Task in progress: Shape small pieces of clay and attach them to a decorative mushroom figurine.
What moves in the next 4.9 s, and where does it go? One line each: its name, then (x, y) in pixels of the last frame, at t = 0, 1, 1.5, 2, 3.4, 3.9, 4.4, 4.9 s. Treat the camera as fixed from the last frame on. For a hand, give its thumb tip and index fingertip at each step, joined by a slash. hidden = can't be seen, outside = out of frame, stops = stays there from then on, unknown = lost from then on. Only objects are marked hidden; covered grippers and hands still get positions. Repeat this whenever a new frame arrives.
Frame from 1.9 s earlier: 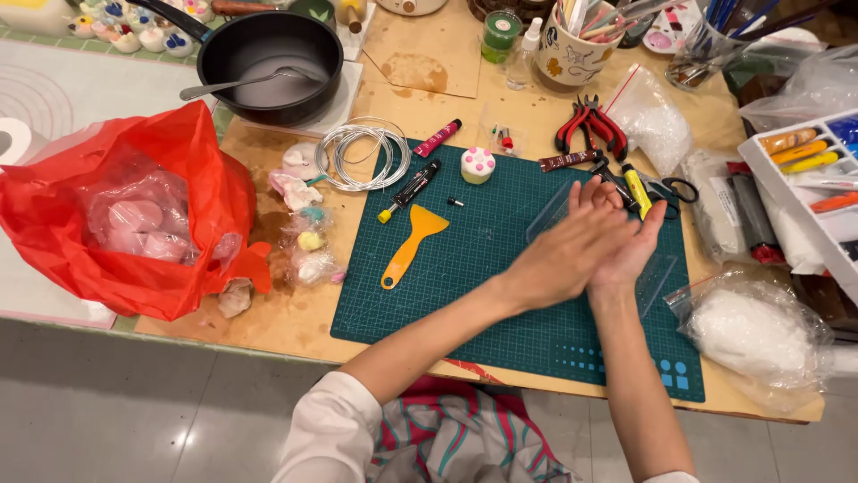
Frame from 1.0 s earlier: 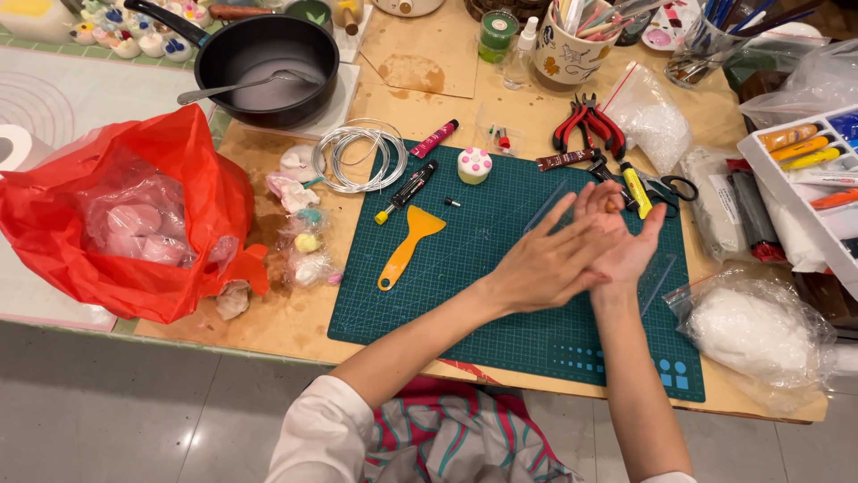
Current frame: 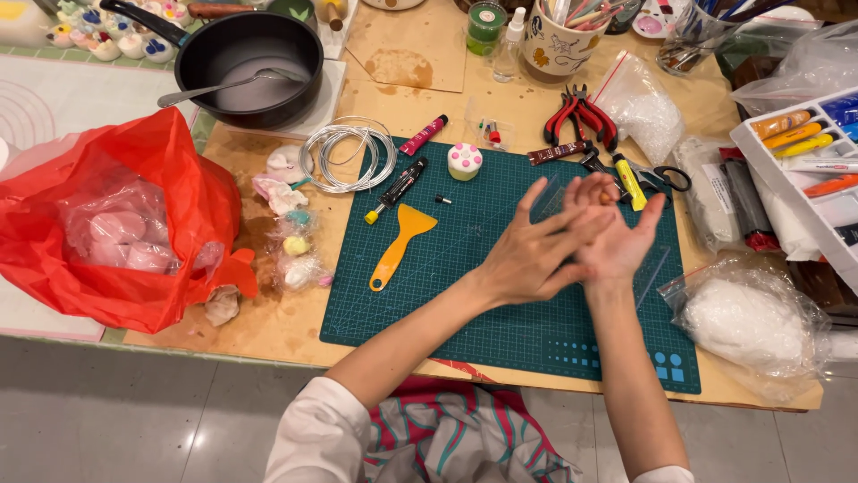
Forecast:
small orange clay ball: hidden hidden hidden hidden (591, 242) (547, 211) (536, 202) (538, 201)
small orange clay piece: (606, 196) (596, 201) (585, 201) (603, 197) (604, 200) (584, 209) hidden hidden
left hand: (598, 278)/(609, 220) (593, 282)/(608, 229) (592, 267)/(608, 219) (589, 275)/(602, 226) (588, 256)/(604, 216) (550, 220)/(551, 169) (532, 206)/(535, 163) (536, 207)/(541, 168)
right hand: (666, 192)/(619, 198) (661, 196)/(610, 202) (654, 198)/(595, 203) (673, 198)/(614, 202) (678, 207)/(611, 197) (607, 189)/(599, 166) (554, 199)/(526, 207) (554, 200)/(528, 207)

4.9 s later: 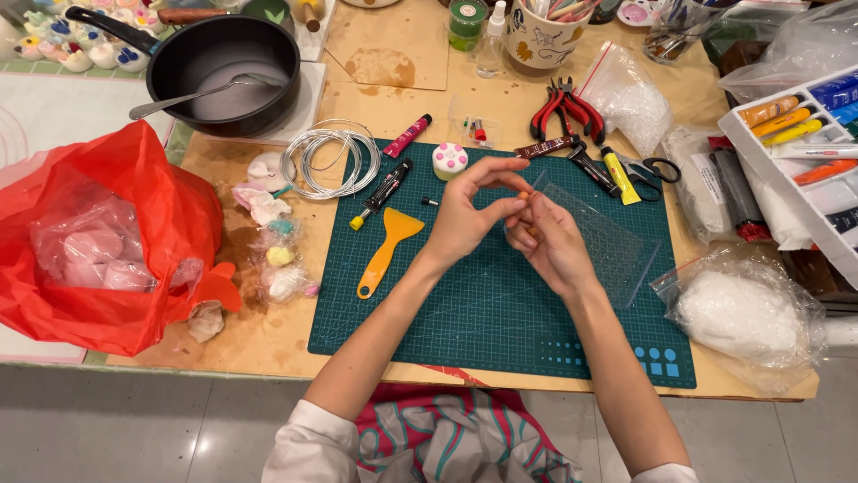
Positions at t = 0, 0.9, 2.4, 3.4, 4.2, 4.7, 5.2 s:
small orange clay ball: (524, 196) (548, 190) (555, 167) (581, 173) (584, 181) stops
left hand: (522, 203)/(525, 163) (486, 172)/(502, 175) (628, 225)/(625, 223) (688, 262)/(690, 251) (708, 241)/(707, 230) (705, 229)/(700, 232) (712, 238)/(703, 230)
right hand: (540, 194)/(515, 202) (565, 186)/(536, 187) (592, 183)/(567, 166) (601, 178)/(587, 172) (598, 180)/(580, 172) stops

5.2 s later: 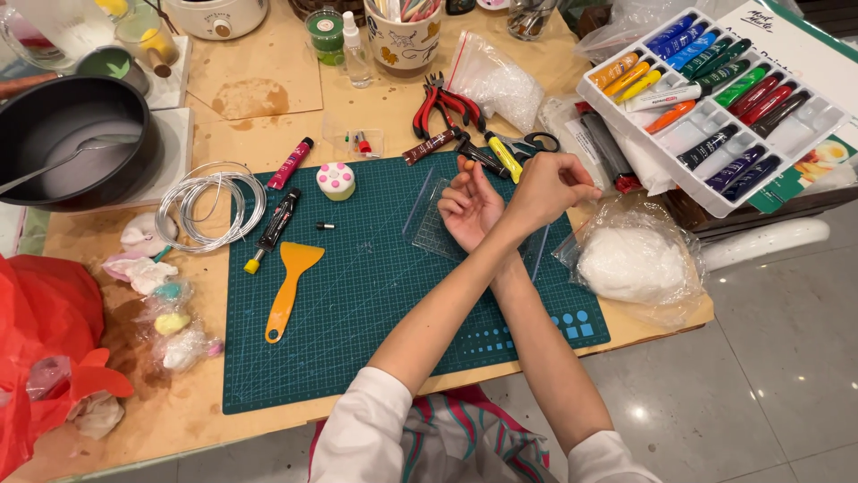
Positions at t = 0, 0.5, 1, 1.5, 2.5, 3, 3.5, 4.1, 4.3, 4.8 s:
small orange clay ball: (469, 165) (468, 165) (469, 165) (468, 165) (461, 173) hidden hidden (490, 215) (488, 217) (486, 222)
left hand: (597, 191)/(588, 185) (599, 190)/(582, 174) (590, 193)/(585, 183) (590, 179)/(587, 184) (456, 180)/(453, 161) (479, 226)/(487, 209) (513, 255)/(504, 206) (484, 229)/(472, 174) (492, 240)/(499, 199) (484, 233)/(482, 189)
right hand: (480, 163)/(463, 158) (480, 162)/(461, 158) (482, 162)/(463, 158) (479, 162)/(462, 158) (480, 168)/(459, 177) (539, 161)/(468, 148) (568, 165)/(500, 137) (570, 161)/(500, 133) (561, 163)/(489, 134) (558, 159)/(487, 132)

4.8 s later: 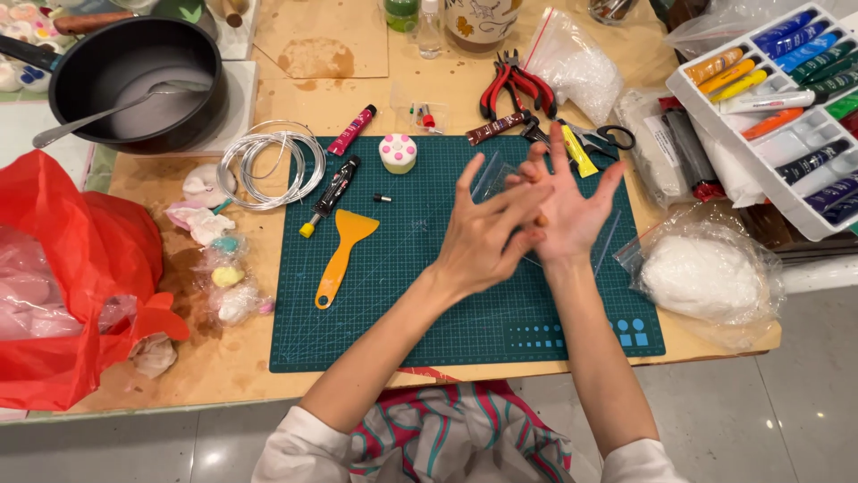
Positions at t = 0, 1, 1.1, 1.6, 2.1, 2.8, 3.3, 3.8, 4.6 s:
small orange clay ball: (542, 220) (555, 224) (562, 230) (556, 226) (556, 227) (537, 225) (542, 228) (543, 230) (550, 228)
left hand: (541, 232)/(547, 186) (562, 254)/(569, 194) (567, 254)/(577, 201) (546, 221)/(550, 172) (546, 222)/(559, 189) (535, 232)/(549, 204) (537, 234)/(552, 204) (540, 235)/(549, 203) (538, 228)/(551, 209)
right hand: (629, 163)/(555, 125) (624, 165)/(559, 128) (625, 163)/(560, 128) (627, 165)/(561, 127) (620, 165)/(560, 130) (604, 160)/(543, 137) (615, 162)/(547, 133) (617, 161)/(550, 132) (625, 165)/(567, 133)

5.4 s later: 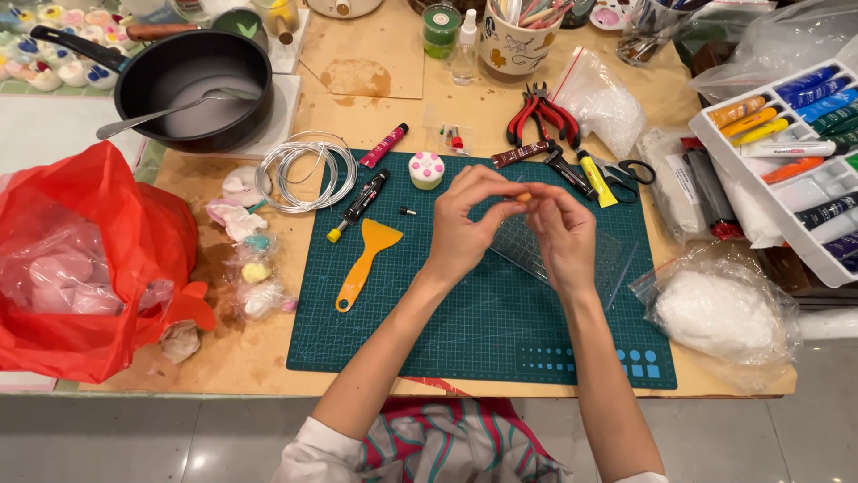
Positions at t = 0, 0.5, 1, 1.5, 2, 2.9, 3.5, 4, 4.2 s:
small orange clay ball: (524, 197) (529, 202) (536, 213) (533, 207) (532, 207) (531, 208) (525, 200) (453, 237) (442, 239)
left hand: (521, 206)/(522, 189) (521, 210)/(521, 192) (526, 217)/(529, 207) (527, 213)/(532, 193) (526, 214)/(530, 197) (524, 213)/(528, 198) (457, 160)/(457, 162) (453, 254)/(426, 224) (445, 248)/(423, 225)
right hand: (547, 198)/(529, 189) (554, 201)/(525, 207) (554, 200)/(529, 210) (551, 202)/(530, 211) (557, 196)/(526, 206) (545, 201)/(525, 204) (543, 195)/(521, 204) (467, 230)/(452, 244) (458, 230)/(446, 242)

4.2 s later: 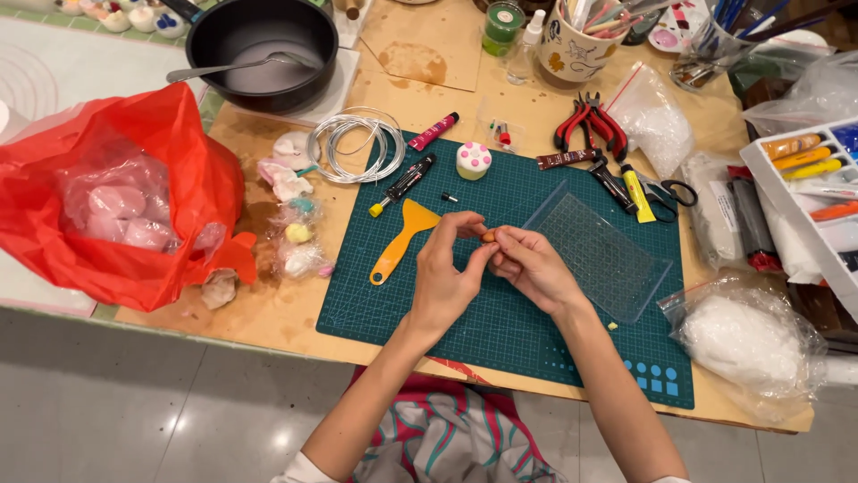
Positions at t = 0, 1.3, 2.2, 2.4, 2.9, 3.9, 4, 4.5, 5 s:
small orange clay ball: (488, 236) (463, 183) (579, 250) (605, 268) (593, 249) (575, 174) (569, 179) (565, 191) (562, 203)
left hand: (492, 245)/(476, 218) (467, 188)/(454, 163) (523, 255)/(522, 247) (537, 268)/(527, 261) (548, 235)/(562, 228) (572, 182)/(579, 163) (567, 187)/(567, 175) (546, 194)/(550, 193) (558, 201)/(554, 158)
right hand: (502, 231)/(488, 241) (505, 164)/(505, 154) (593, 251)/(568, 243) (630, 271)/(598, 262) (608, 254)/(588, 237) (590, 167)/(559, 178) (582, 171)/(555, 192) (591, 192)/(546, 206) (570, 200)/(542, 210)

